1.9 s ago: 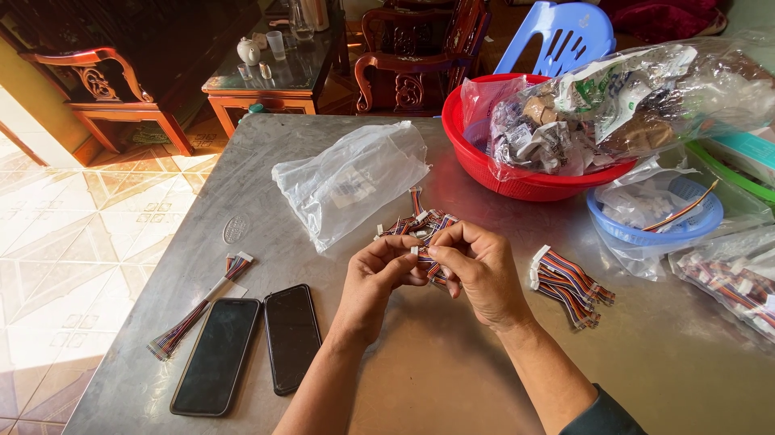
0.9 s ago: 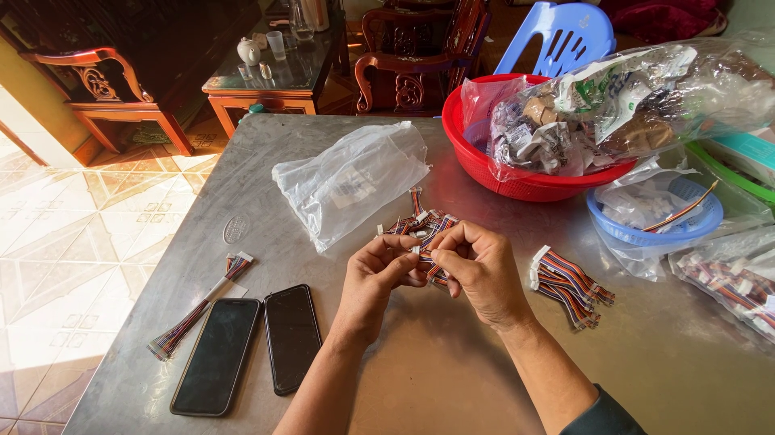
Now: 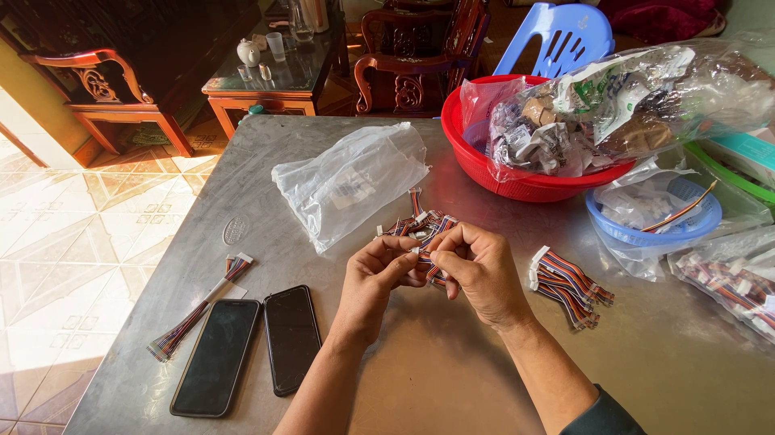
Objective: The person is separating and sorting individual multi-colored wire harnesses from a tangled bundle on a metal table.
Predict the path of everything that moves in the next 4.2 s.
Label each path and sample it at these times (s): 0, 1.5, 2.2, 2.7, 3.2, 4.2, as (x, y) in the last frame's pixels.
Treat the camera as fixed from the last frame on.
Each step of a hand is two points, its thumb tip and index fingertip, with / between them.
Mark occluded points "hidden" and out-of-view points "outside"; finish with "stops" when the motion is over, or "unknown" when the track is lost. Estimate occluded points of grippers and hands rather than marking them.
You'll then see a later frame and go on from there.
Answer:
multi-colored wire harness with white connector: (429, 257) (427, 255) (422, 257) (465, 266) (555, 295) hidden
left hand: (415, 254)/(418, 243) (418, 253)/(418, 239) (414, 252)/(416, 246) (413, 250)/(411, 234) (396, 248)/(398, 233) (415, 249)/(419, 245)
right hand: (434, 257)/(439, 261) (426, 254)/(424, 256) (426, 259)/(424, 264) (464, 250)/(465, 252) (535, 261)/(535, 249) (429, 223)/(430, 221)

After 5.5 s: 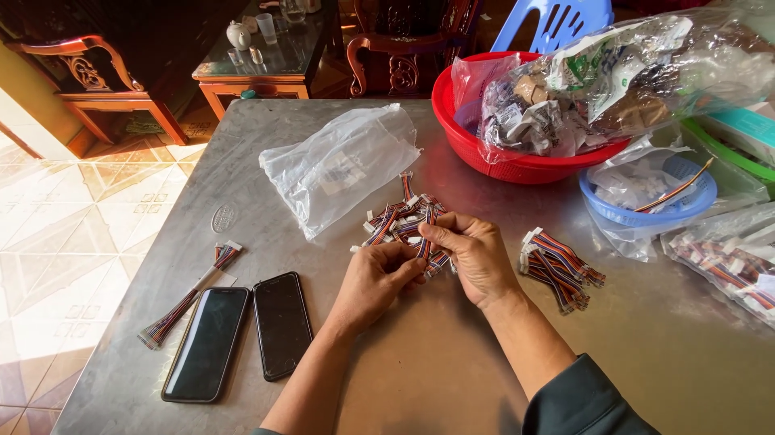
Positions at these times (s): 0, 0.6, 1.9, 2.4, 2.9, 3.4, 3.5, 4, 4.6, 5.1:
multi-colored wire harness with white connector: (426, 239) (407, 276) (420, 240) (422, 239) (401, 223) (402, 219) (402, 219) (400, 218) (405, 224) (410, 225)
left hand: (425, 263)/(427, 265) (409, 239)/(410, 238) (426, 258)/(423, 260) (429, 262)/(423, 264) (413, 244)/(405, 243) (408, 240)/(408, 243) (408, 239)/(408, 242) (408, 239)/(406, 242) (411, 244)/(410, 247) (416, 245)/(412, 246)
right hand: (418, 226)/(426, 228) (390, 260)/(400, 262) (414, 227)/(421, 235) (412, 228)/(420, 230) (414, 216)/(408, 219) (403, 235)/(409, 233) stops

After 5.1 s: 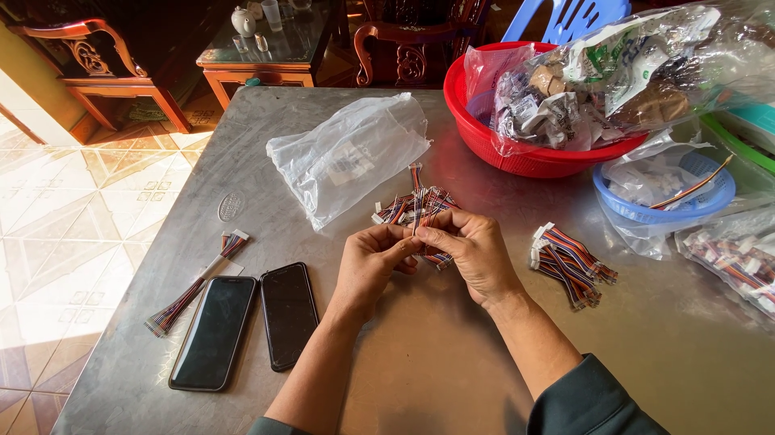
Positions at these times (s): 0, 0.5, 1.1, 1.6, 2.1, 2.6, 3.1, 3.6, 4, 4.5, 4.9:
multi-colored wire harness with white connector: (419, 217) (427, 217) (455, 209) (435, 216) (437, 217) (439, 211) (427, 212) (430, 224) stops
left hand: (424, 238)/(420, 239) (417, 232)/(421, 236) (367, 237)/(380, 223) (401, 249)/(396, 245) (418, 237)/(420, 229) (405, 226)/(405, 222) (403, 230)/(407, 223) (408, 222)/(410, 222) (407, 220)/(411, 218) (401, 223)/(404, 205) (403, 225)/(406, 203)
right hand: (414, 231)/(419, 227) (420, 231)/(425, 225) (440, 204)/(442, 204) (418, 221)/(422, 220) (421, 224)/(425, 223) (436, 209)/(445, 212) (422, 220)/(432, 219) (416, 230)/(421, 227) (420, 225)/(425, 223) (416, 231)/(420, 225) (417, 234)/(421, 226)

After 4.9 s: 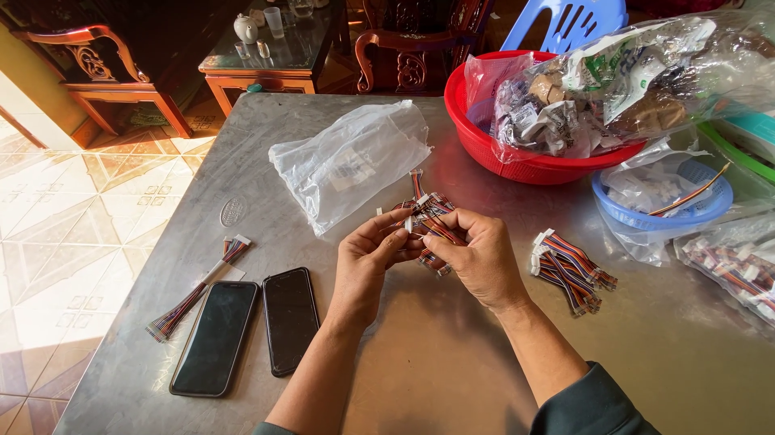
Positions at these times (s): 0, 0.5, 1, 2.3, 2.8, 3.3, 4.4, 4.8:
left hand: (405, 231)/(408, 209) (406, 231)/(411, 210) (409, 232)/(412, 212) (407, 229)/(407, 228) (414, 240)/(414, 215) stops

